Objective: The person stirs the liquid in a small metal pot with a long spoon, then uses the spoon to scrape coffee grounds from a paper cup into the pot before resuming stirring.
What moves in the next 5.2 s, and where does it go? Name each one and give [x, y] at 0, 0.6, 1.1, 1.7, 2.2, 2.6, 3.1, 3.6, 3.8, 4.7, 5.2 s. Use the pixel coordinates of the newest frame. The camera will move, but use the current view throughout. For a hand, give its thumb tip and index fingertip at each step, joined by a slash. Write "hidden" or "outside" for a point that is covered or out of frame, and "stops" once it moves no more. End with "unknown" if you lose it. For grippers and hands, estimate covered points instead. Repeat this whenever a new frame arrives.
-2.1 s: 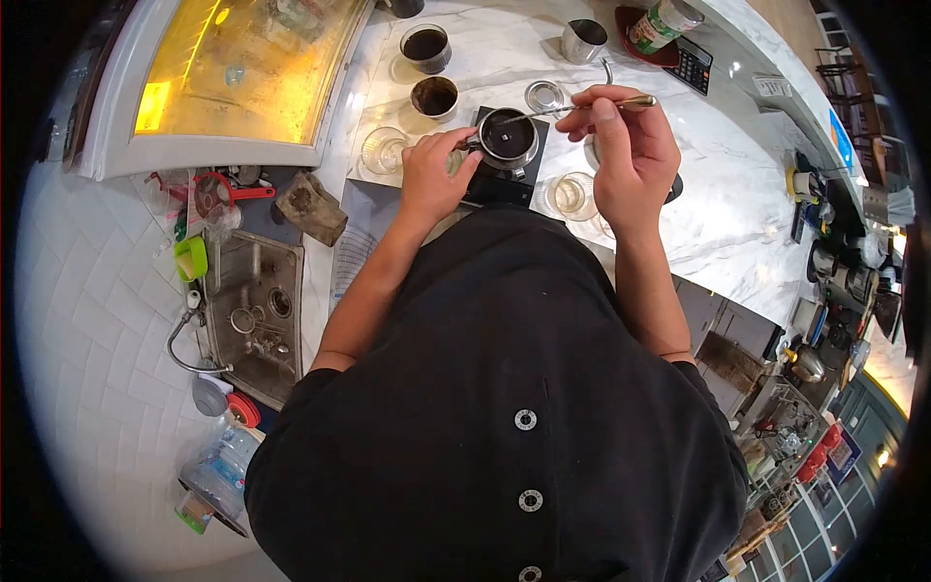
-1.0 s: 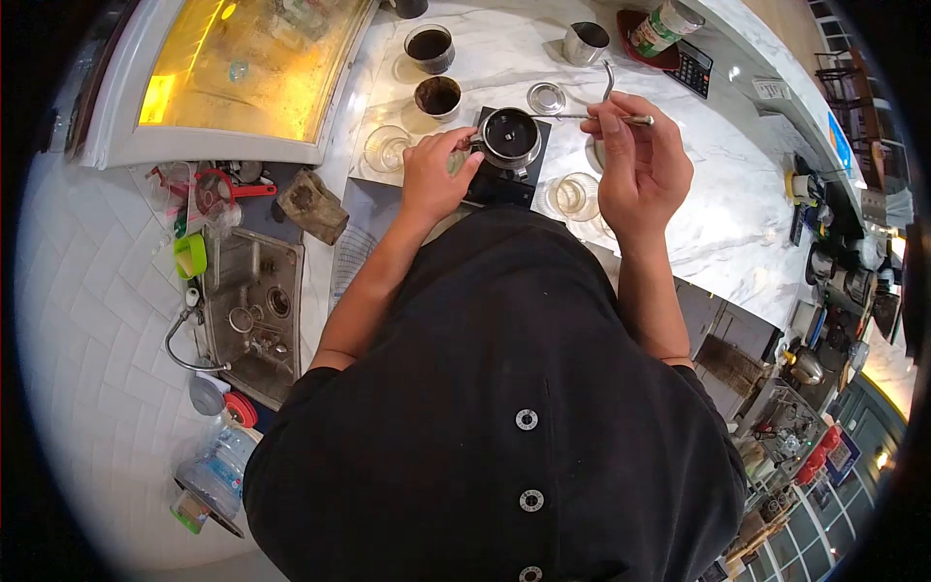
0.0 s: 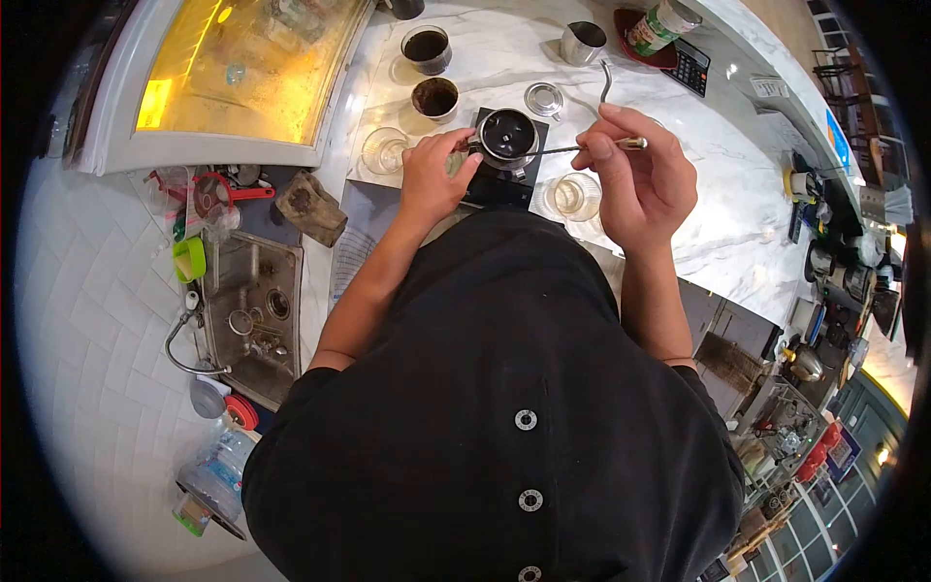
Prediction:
long metal bar spoon: [576, 148] [586, 137] [581, 110] [583, 136] [578, 117] [592, 107] [574, 137] [587, 110] [589, 120] [568, 139] [566, 124]
left hand: [479, 160]/[471, 133] [478, 159]/[471, 134] [479, 159]/[472, 133] [477, 158]/[471, 133] [476, 157]/[472, 133] [478, 156]/[472, 134] [476, 155]/[471, 132] [468, 157]/[465, 134] [468, 157]/[465, 134] [456, 151]/[453, 127] [442, 152]/[440, 129]
right hand: [588, 138]/[594, 112] [603, 129]/[614, 105] [612, 106]/[627, 86] [594, 122]/[616, 92] [603, 109]/[617, 85] [625, 102]/[646, 95] [582, 123]/[596, 100] [624, 102]/[643, 85] [629, 109]/[643, 81] [559, 128]/[559, 116] [570, 121]/[571, 105]

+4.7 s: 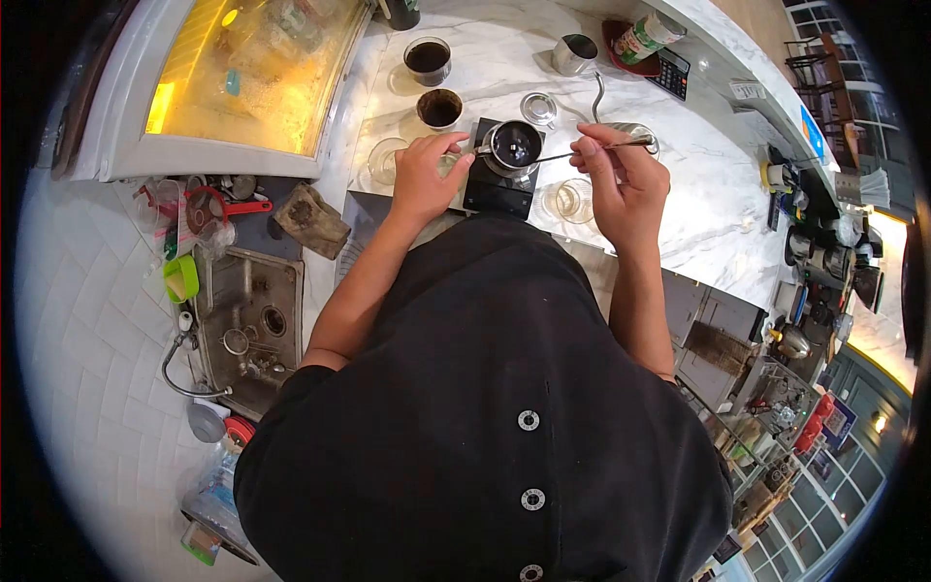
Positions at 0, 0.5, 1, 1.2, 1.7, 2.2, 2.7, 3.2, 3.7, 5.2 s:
long metal bar spoon: [588, 151] [586, 138] [564, 125] [582, 131] [570, 126] [573, 152] [580, 136] [575, 116] [572, 125] [587, 124]
right hand: [580, 142]/[579, 131] [589, 135]/[590, 121] [573, 126]/[570, 106] [594, 128]/[591, 116] [584, 123]/[582, 108] [576, 136]/[581, 119] [600, 130]/[602, 117] [605, 110]/[609, 99] [593, 117]/[597, 101] [620, 122]/[635, 111]

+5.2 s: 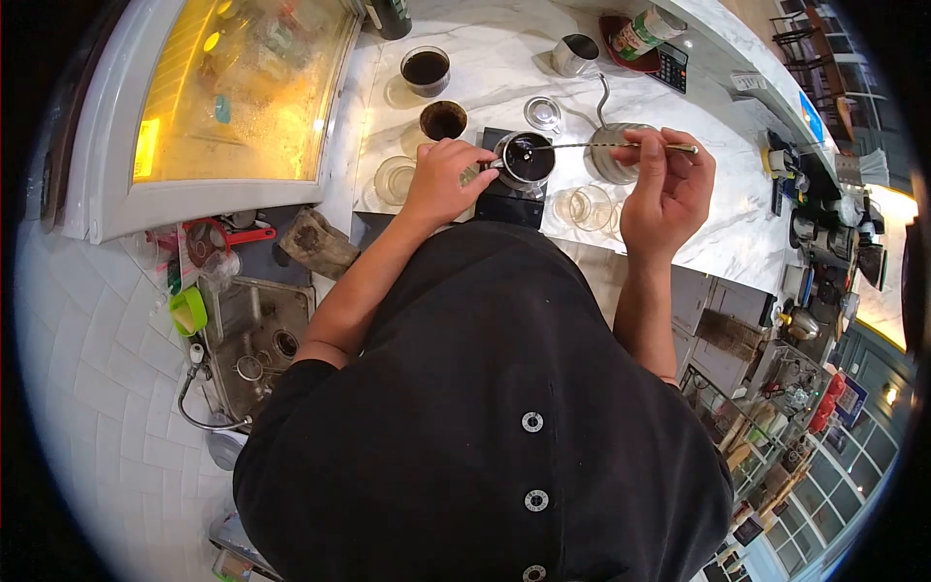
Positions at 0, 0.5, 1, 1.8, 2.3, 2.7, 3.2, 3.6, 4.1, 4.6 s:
long metal bar spoon: [611, 144] [617, 149] [614, 173] [617, 147] [610, 183] [612, 149] [608, 174] [617, 156] [607, 179] [608, 175]
right hand: [644, 141]/[659, 129] [647, 149]/[668, 139] [639, 166]/[660, 153] [656, 145]/[669, 141] [632, 167]/[660, 155] [640, 151]/[664, 145] [630, 164]/[649, 153] [651, 157]/[670, 149] [632, 169]/[641, 156] [649, 170]/[648, 154]

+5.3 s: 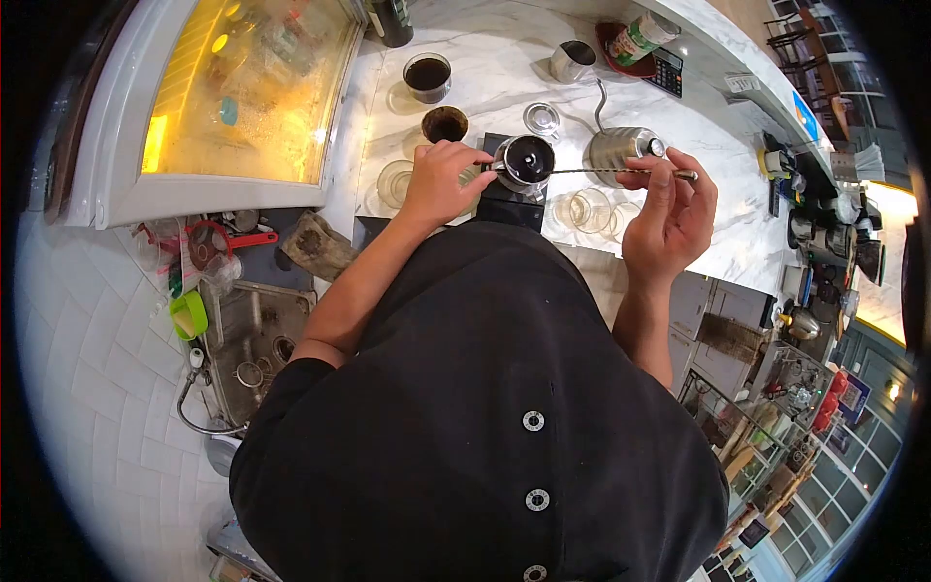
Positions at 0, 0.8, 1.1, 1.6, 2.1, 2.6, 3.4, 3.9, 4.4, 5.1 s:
long metal bar spoon: [615, 170] [610, 148] [605, 166] [602, 173] [613, 164] [594, 180] [611, 168] [601, 163] [609, 171] [609, 143]
right hand: [654, 167]/[669, 147] [655, 151]/[669, 138] [643, 165]/[655, 148] [635, 166]/[635, 157] [652, 170]/[664, 159] [611, 174]/[626, 160] [631, 155]/[626, 141] [619, 156]/[614, 142] [631, 167]/[637, 152] [632, 144]/[641, 131]

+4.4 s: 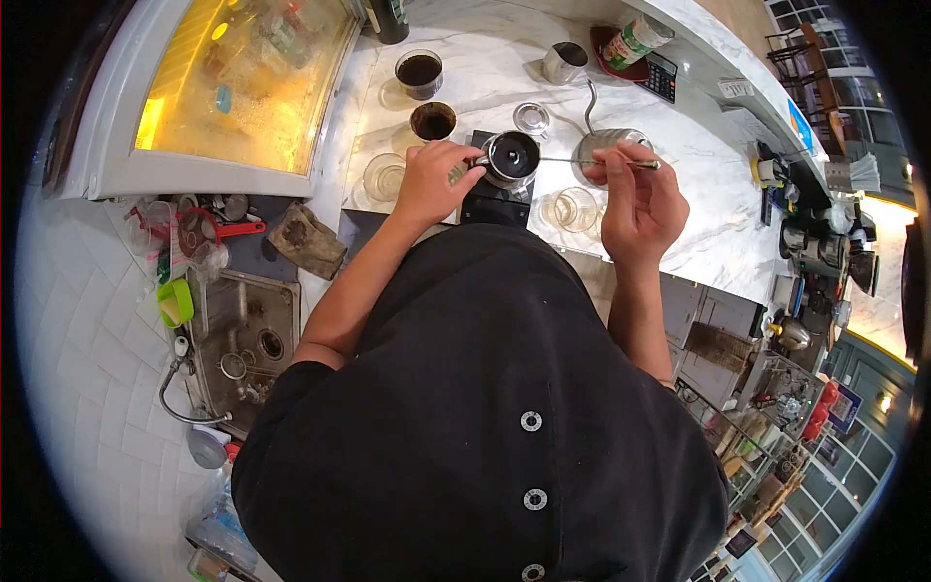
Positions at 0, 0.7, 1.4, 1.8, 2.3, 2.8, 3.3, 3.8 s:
long metal bar spoon: [589, 162] [590, 134] [582, 131] [588, 154] [586, 131] [582, 151] [591, 151] [586, 133]
right hand: [612, 157]/[618, 143] [613, 135]/[623, 122] [604, 131]/[612, 117] [606, 145]/[614, 130] [611, 132]/[621, 119] [598, 143]/[607, 129] [610, 145]/[624, 128] [612, 134]/[622, 122]

